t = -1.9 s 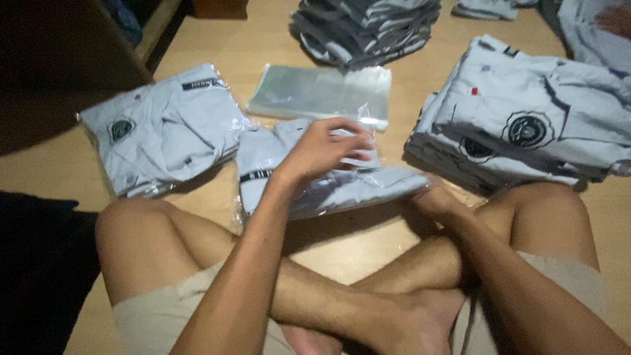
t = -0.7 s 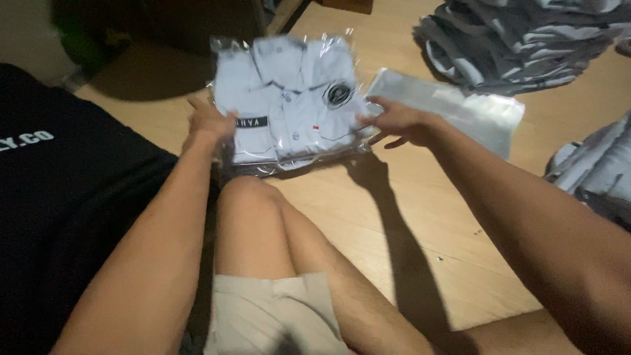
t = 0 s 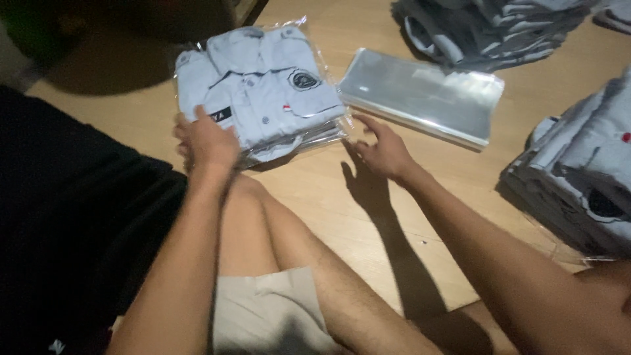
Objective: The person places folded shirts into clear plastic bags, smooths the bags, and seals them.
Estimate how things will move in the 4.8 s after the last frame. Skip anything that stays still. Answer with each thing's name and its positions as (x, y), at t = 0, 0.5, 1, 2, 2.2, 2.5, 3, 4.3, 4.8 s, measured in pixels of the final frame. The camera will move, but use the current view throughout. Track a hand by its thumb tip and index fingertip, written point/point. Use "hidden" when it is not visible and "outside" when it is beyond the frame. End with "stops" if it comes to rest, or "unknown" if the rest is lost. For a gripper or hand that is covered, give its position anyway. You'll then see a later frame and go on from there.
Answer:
clear plastic bag: hidden hidden hidden (431, 104) (434, 104) (435, 111) (427, 137) (422, 173) (430, 201)
stack of clear plastic bags: (422, 97) (422, 97) (422, 97) (422, 97) (422, 97) (422, 97) (422, 97) (422, 97) (439, 130)
left hand: (228, 128)/(193, 102) (445, 222)/(442, 197) (447, 227)/(446, 197) (446, 223)/(445, 197) (446, 225)/(445, 198) (446, 224)/(445, 198) (423, 203)/(424, 185) (400, 207)/(404, 181) (428, 190)/(380, 172)
right hand: (351, 143)/(355, 114) (548, 179)/(560, 159) (573, 227)/(617, 200) (481, 151)/(490, 133) (491, 154)/(493, 151) (471, 167)/(495, 152) (466, 184)/(485, 168) (430, 181)/(427, 177) (454, 178)/(446, 181)

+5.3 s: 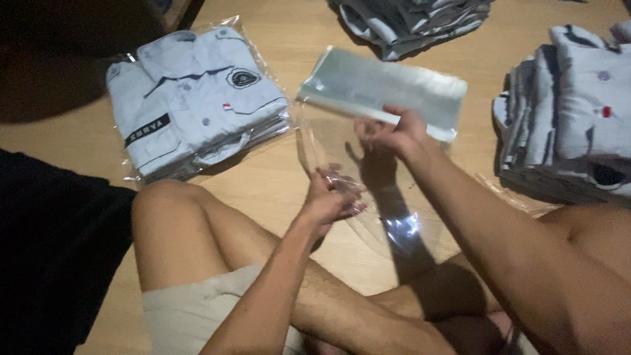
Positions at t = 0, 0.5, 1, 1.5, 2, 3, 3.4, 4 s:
clear plastic bag: (370, 182) (376, 196) (318, 182) (214, 137) (250, 149) stops
folded light blue shirt with BANGOR name tag: (599, 99) (599, 99) (599, 99) (599, 99) (599, 99) outside (573, 163) (376, 201)
stack of clear plastic bags: (383, 95) (397, 91) stops
left hand: (357, 199)/(341, 167) (344, 174)/(347, 146) (247, 121)/(264, 113) (177, 77)/outside (409, 204)/(417, 192) (624, 139)/(572, 136) (429, 139)/(475, 175) (333, 191)/(310, 206)
right hand: (383, 105)/(379, 110) (375, 153)/(378, 144) (420, 117)/(414, 122) (359, 214)/(348, 214) (583, 149)/(618, 144) outside (580, 163)/(572, 163) (428, 197)/(448, 185)

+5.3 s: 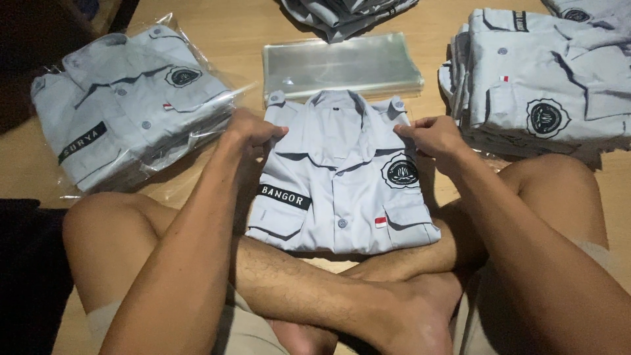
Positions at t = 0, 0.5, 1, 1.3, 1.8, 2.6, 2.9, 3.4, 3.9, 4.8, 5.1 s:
folded light blue shirt with BANGOR name tag: (340, 176) (338, 176) (339, 179) (337, 178) (339, 175) (336, 180) (343, 155) (340, 157) (342, 157) stops
left hand: (296, 134)/(272, 132) (303, 131)/(284, 146) (297, 144)/(290, 151) (260, 120)/(260, 132) (273, 102)/(273, 109) (273, 160)/(268, 170) (290, 138)/(277, 128) (275, 161)/(261, 159) (259, 116)/(267, 131) (313, 124)/(288, 111) (295, 113)/(283, 109)
right hand: (397, 131)/(405, 133) (383, 141)/(400, 143) (395, 137)/(389, 150) (407, 129)/(417, 136) (400, 113)/(405, 116) (407, 153)/(415, 162) (412, 120)/(414, 122) (412, 159)/(427, 159) (411, 116)/(424, 126) (356, 120)/(376, 102) (383, 110)/(384, 104)

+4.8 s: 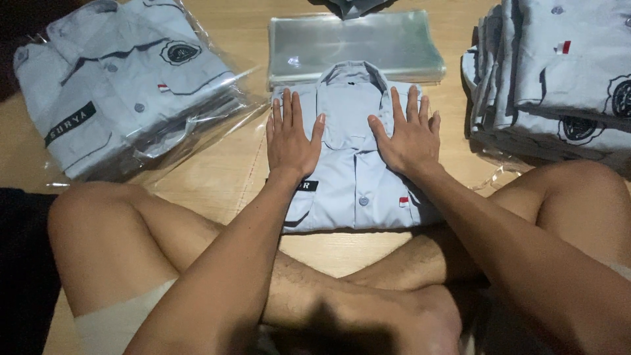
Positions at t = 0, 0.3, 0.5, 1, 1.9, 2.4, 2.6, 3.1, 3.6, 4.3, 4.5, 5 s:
clear plastic bag: (207, 136) (207, 136) (207, 136) (207, 136) (207, 136) (207, 136) (203, 137) (139, 89) (316, 140) (321, 140) (334, 116) (344, 142)
left hand: (323, 114)/(296, 97) (303, 101)/(290, 94) (297, 125)/(283, 107) (341, 159)/(310, 130) (350, 160)/(335, 126) (256, 149)/(247, 127) (262, 168)/(242, 149) (184, 66)/(177, 58) (340, 155)/(344, 147) (386, 134)/(393, 96) (393, 134)/(407, 98) (439, 165)/(458, 122)
right hand: (371, 112)/(393, 91) (401, 102)/(401, 93) (419, 123)/(440, 106) (391, 138)/(408, 113) (357, 154)/(375, 125) (407, 141)/(413, 128) (404, 144)/(410, 133) (403, 145)/(409, 136) (363, 155)/(370, 153) (333, 152)/(337, 124) (316, 149)/(335, 101) (302, 80)/(320, 80)

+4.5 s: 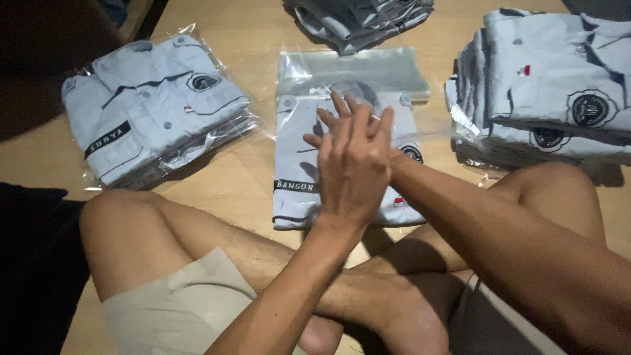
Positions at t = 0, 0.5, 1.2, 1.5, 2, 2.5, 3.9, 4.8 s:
clear plastic bag: (330, 118) (339, 137) (284, 89) (249, 102) (235, 124) (238, 116) stops
folded light blue shirt with BANGOR name tag: (347, 160) (347, 160) (347, 160) (347, 160) (351, 159) (353, 161) (383, 160) (379, 162)
left hand: (379, 136)/(389, 107) (413, 153)/(424, 117) (374, 136)/(397, 96) (269, 97)/(277, 76) (262, 165)/(249, 111) (294, 173)/(275, 180) (384, 160)/(382, 163) (278, 153)/(271, 116)
right hand: (318, 157)/(334, 118) (306, 100)/(321, 101) (256, 86)/(250, 39) (304, 133)/(285, 112) (414, 153)/(430, 156) (400, 153)/(413, 149) (347, 133)/(359, 147) (377, 158)/(383, 153)

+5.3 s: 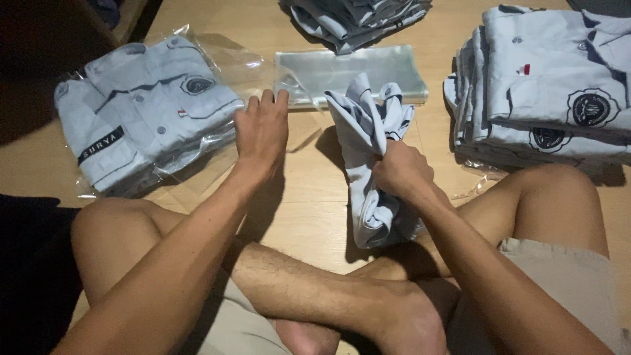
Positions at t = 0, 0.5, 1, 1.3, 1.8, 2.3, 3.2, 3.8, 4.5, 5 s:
clear plastic bag: (242, 108) (263, 97) (278, 117) (269, 114) (276, 100) (294, 85) (339, 104) (335, 134) (350, 134) (352, 150)
folded light blue shirt with BANGOR name tag: (378, 163) (401, 123) (412, 115) (386, 124) (382, 149) (395, 148) (369, 153) (368, 155) (361, 138) (359, 144)
left hand: (278, 112)/(279, 103) (295, 90)/(306, 63) (326, 128)/(325, 109) (306, 94)/(312, 92) (311, 71)/(311, 63) (355, 64)/(358, 70) (431, 184)/(419, 153) (273, 138)/(286, 152) (342, 168)/(368, 166) (402, 175)/(414, 115)
right hand: (380, 162)/(383, 156) (416, 133)/(421, 128) (424, 123)/(429, 130) (412, 136)/(422, 140) (412, 150)/(396, 143) (401, 141)/(385, 131) (360, 156)/(363, 142) (373, 144)/(372, 147) (356, 124)/(360, 122) (362, 147)/(368, 138)

